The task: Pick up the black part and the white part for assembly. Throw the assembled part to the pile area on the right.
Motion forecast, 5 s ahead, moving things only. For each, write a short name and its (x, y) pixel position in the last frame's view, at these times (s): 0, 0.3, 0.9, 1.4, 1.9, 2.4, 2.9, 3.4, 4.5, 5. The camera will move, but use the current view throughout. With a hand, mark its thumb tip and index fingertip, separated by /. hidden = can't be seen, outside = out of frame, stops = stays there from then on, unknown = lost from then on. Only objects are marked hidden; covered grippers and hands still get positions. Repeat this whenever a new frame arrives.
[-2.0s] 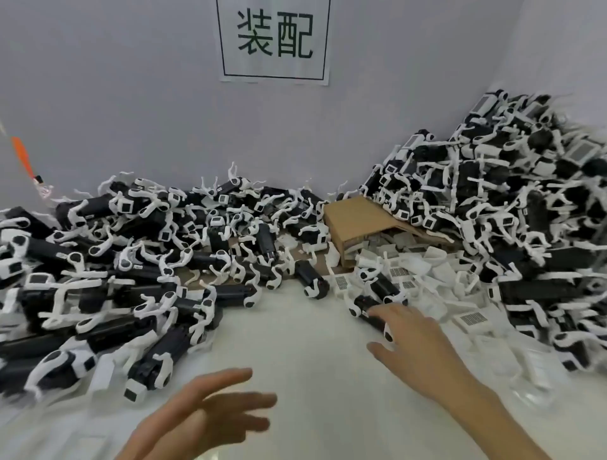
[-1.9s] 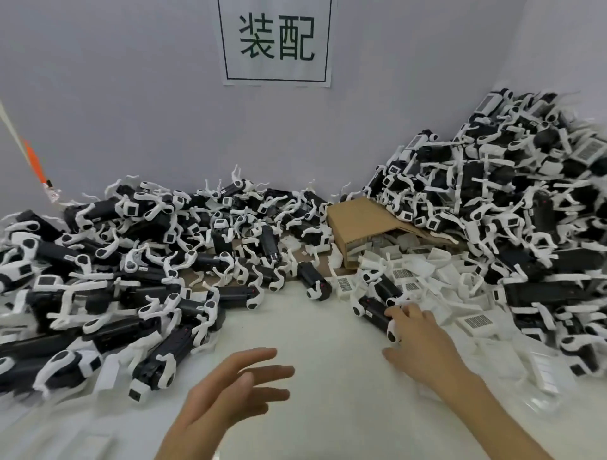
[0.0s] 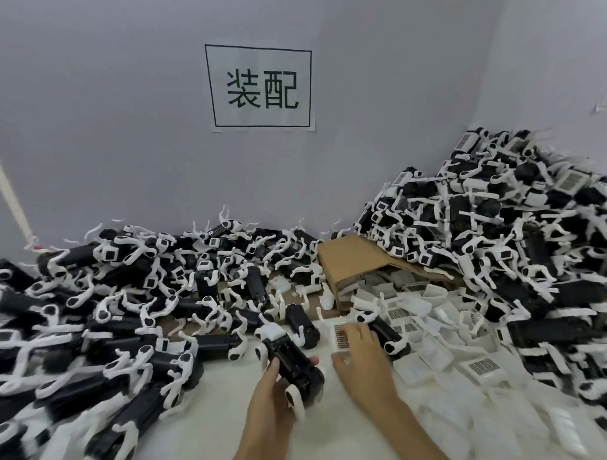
black body with white legs: (289, 361) (280, 360) (281, 356) (284, 353) (284, 355) (282, 355) (279, 357) (299, 370) (508, 140) (508, 140)
white cover with grille: (340, 335) (344, 339) (304, 332) (287, 349) (288, 353) (284, 354) (283, 362) (303, 380) hidden hidden
left hand: (280, 348)/(303, 346) (270, 353)/(282, 345) (274, 352)/(278, 347) (278, 349)/(279, 344) (274, 350)/(278, 347) (279, 351)/(292, 346) (290, 359)/(293, 341) (313, 368)/(320, 371) (259, 355)/(283, 375) (258, 359)/(279, 371)
right hand: (334, 350)/(336, 329) (330, 343)/(335, 329) (306, 344)/(310, 328) (302, 345)/(295, 339) (298, 353)/(295, 345) (295, 357)/(290, 347) (285, 365)/(277, 358) (308, 349)/(303, 317) (320, 324)/(320, 298) (298, 344)/(297, 326)

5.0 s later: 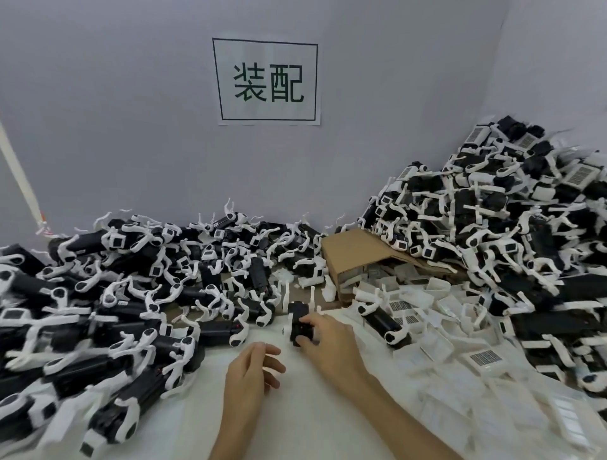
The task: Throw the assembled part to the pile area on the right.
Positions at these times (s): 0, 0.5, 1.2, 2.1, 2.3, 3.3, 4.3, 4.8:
black body with white legs: (301, 322) (259, 335) (273, 351) (273, 338) (282, 333) (311, 344) (299, 348) (301, 345)
white cover with grille: hidden hidden (321, 366) (328, 322) (325, 325) (324, 333) (301, 349) (301, 345)
left hand: (258, 344)/(279, 356) (255, 333)/(281, 335) (287, 337)/(291, 339) (258, 331)/(281, 322) (265, 328)/(293, 323) (299, 335)/(324, 332) (307, 359)/(306, 337) (308, 353)/(306, 334)
right hand: (298, 331)/(298, 314) (301, 358)/(290, 354) (336, 330)/(322, 325) (325, 321)/(318, 306) (325, 324)/(313, 312) (326, 317)/(318, 318) (303, 340)/(290, 338) (304, 338)/(292, 336)

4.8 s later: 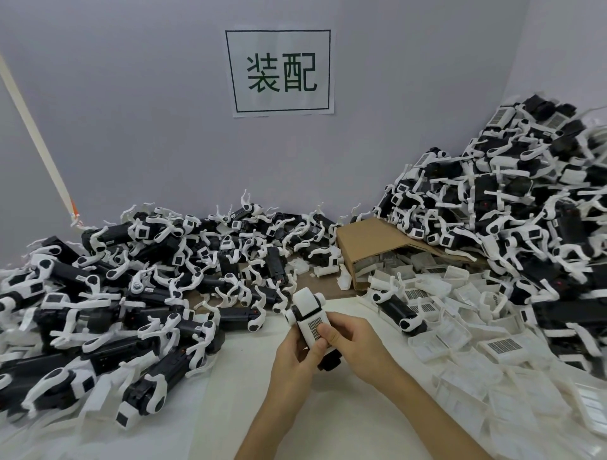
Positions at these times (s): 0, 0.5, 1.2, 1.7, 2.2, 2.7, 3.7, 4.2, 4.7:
black body with white legs: (315, 329) (306, 330) (311, 330) (311, 328) (319, 347) (325, 361) (552, 92) hidden hidden
white cover with grille: (316, 329) (309, 332) (313, 333) (313, 331) (318, 352) (324, 366) hidden hidden hidden
black body with white legs: (269, 296) (269, 296) (269, 296) (269, 296) (269, 296) (269, 296) (269, 296) (269, 296) (298, 303)
left hand: (323, 337)/(320, 319) (329, 350)/(324, 328) (331, 351)/(327, 328) (328, 344)/(323, 323) (330, 333)/(329, 349) (322, 329)/(326, 368) (251, 322)/(284, 338) (244, 327)/(275, 332) (271, 320)/(291, 328)
right hand: (319, 323)/(307, 321) (311, 330)/(302, 322) (312, 332)/(305, 324) (309, 333)/(307, 316) (335, 321)/(324, 292) (323, 325)/(311, 297) (367, 238)/(363, 226) (263, 333)/(263, 294) (323, 301)/(315, 296)

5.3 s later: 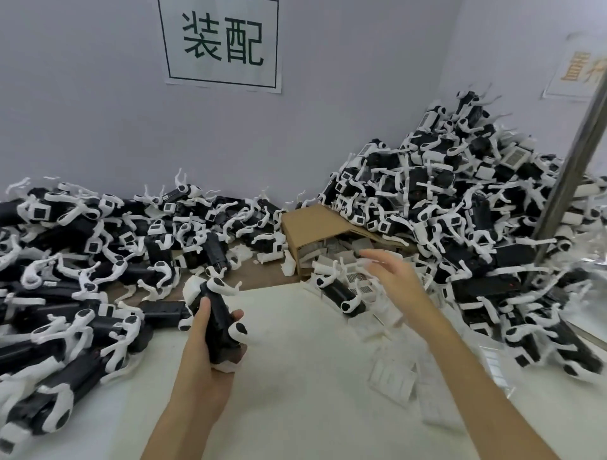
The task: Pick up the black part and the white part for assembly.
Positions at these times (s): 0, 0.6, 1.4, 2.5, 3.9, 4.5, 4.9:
black body with white legs: (218, 324) (233, 324) (219, 322) (232, 311) (265, 313) (250, 319) (250, 317)
white cover with grille: hidden hidden hidden (295, 333) (268, 308) (253, 320) (253, 317)
black body with white legs: (340, 295) (304, 294) (258, 288) stops
left hand: (209, 298)/(228, 298) (230, 305)/(246, 304) (196, 308)/(230, 302) (211, 301)/(240, 292) (246, 302)/(275, 296) (259, 313)/(267, 299) (252, 306)/(264, 293)
right hand: (363, 261)/(355, 251) (333, 286)/(337, 281) (283, 345)/(268, 344) (293, 310)/(280, 306) (272, 330)/(258, 294) (269, 332)/(253, 300) (268, 329)/(258, 301)

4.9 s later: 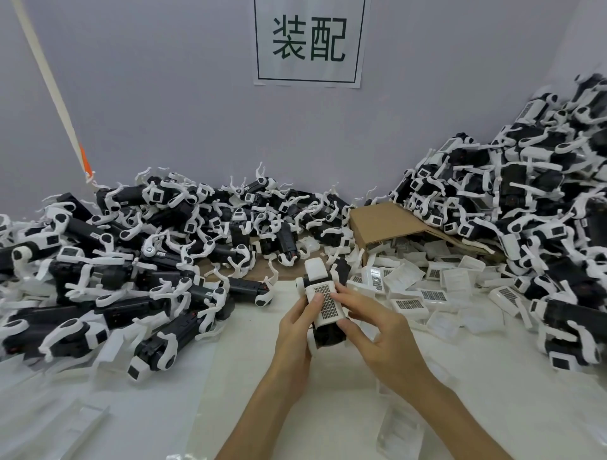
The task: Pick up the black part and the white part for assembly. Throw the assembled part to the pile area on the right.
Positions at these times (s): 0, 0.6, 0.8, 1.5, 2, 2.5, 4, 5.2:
black body with white legs: (323, 304) (324, 304) (331, 304) (340, 307) (342, 305) (342, 307) (355, 311) outside
white cover with grille: (325, 304) (324, 304) (332, 306) (341, 311) (342, 311) (342, 311) (356, 315) outside
left hand: (325, 293)/(335, 283) (331, 296)/(336, 285) (339, 300)/(341, 285) (342, 304)/(346, 290) (347, 304)/(351, 288) (340, 302)/(350, 289) (369, 336)/(362, 298) (294, 295)/(320, 320)
right hand: (339, 317)/(331, 289) (341, 319)/(334, 297) (341, 312)/(344, 293) (346, 309)/(340, 289) (345, 309)/(338, 292) (342, 310)/(338, 292) (363, 290)/(351, 302) (542, 43)/(526, 58)

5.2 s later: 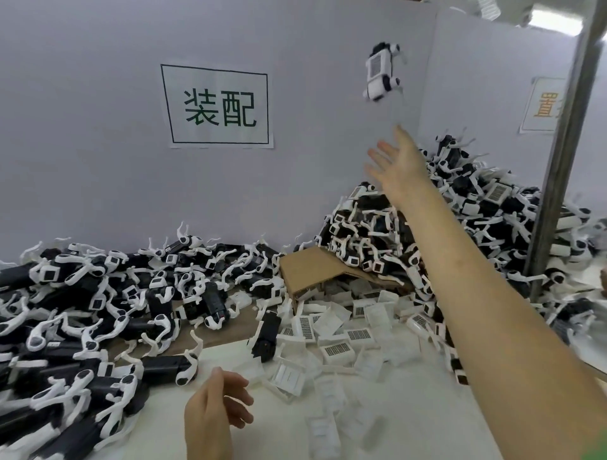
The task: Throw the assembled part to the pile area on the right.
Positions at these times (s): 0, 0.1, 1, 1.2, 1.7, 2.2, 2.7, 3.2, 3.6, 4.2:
black body with white legs: (381, 72) (405, 67) hidden hidden hidden hidden hidden hidden hidden hidden
black body with white legs: (267, 336) (267, 336) (267, 336) (267, 336) (267, 336) (253, 330) (252, 325) (270, 397) (229, 353) (195, 358)
white cover with grille: (288, 379) (288, 379) (286, 393) (281, 398) (291, 356) (250, 356) (248, 351) (230, 378) (256, 417) (290, 369)
left hand: (215, 367)/(245, 388) (220, 365)/(248, 388) (248, 381)/(249, 372) (246, 381)/(243, 365) (258, 385)/(250, 356) (239, 373)/(240, 353) (224, 369)/(234, 357) (200, 361)/(231, 368) (217, 360)/(235, 361) (207, 360)/(222, 349)
right hand: (390, 126)/(385, 134) (365, 143)/(361, 140) (285, 377)/(281, 375) (278, 381)/(279, 380) (286, 350)/(280, 360) (235, 333)/(237, 334) (232, 333)/(239, 339) (212, 369)/(221, 370) (233, 416)/(243, 411) (282, 339)/(264, 358)

